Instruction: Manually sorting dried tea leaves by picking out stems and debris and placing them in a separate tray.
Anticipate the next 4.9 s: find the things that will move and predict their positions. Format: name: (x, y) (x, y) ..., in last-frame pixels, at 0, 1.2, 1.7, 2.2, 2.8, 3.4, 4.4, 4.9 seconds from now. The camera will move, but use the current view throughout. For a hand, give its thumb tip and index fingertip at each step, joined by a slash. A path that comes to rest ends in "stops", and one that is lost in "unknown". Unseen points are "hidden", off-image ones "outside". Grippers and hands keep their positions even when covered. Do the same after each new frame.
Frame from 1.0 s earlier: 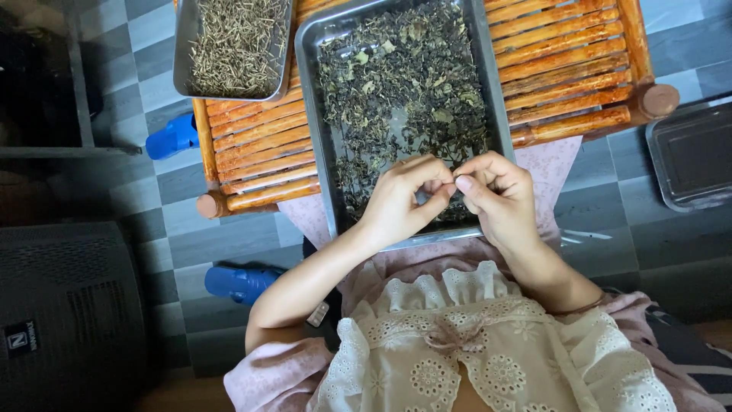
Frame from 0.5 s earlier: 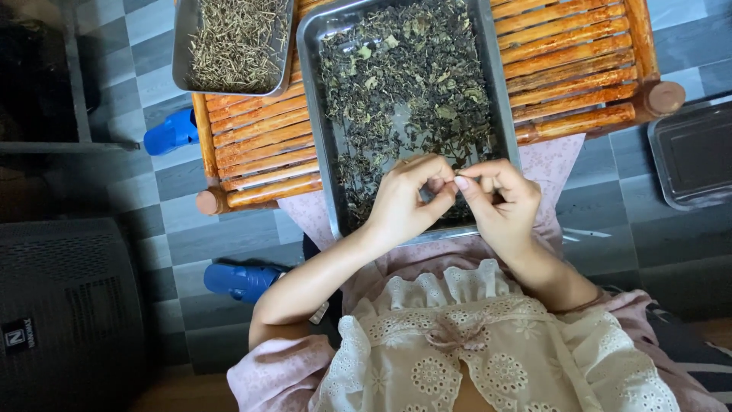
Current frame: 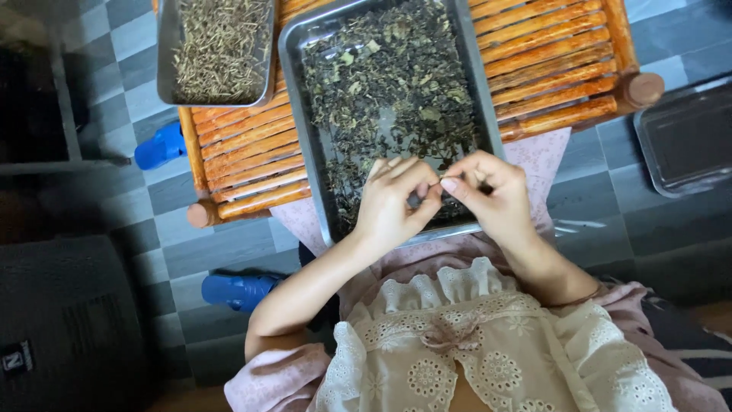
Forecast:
small bunch of tea stems: (441, 179) (505, 168) (510, 170) (487, 183) (534, 175) (529, 176) hidden hidden
left hand: (438, 184)/(429, 194) (435, 175)/(432, 167) (433, 169)/(434, 162) (474, 170)/(478, 162) (439, 148)/(440, 148) (439, 149)/(438, 153) (431, 161)/(438, 159) (332, 178)/(344, 170)
right hand: (445, 178)/(447, 174) (502, 147)/(499, 157) (520, 136)/(508, 162) (492, 147)/(479, 172) (532, 140)/(532, 165) (532, 140)/(524, 166) (556, 168)/(553, 169) unknown

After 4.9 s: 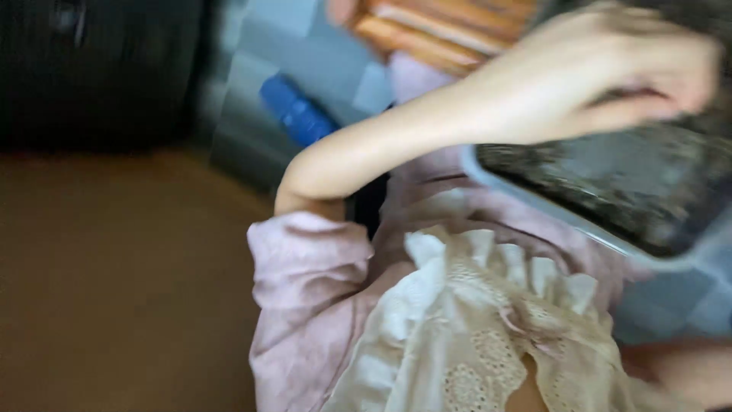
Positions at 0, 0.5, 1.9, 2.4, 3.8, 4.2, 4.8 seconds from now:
smartphone: (362, 189) (362, 189) (362, 189) (362, 189) (350, 174) (350, 162) (306, 68)
left hand: (691, 112)/(678, 106) (573, 238)/(570, 224) (452, 161)/(463, 153) (397, 133)/(403, 128) (367, 176)/(355, 178) (343, 159)/(351, 161) (296, 100)/(301, 84)

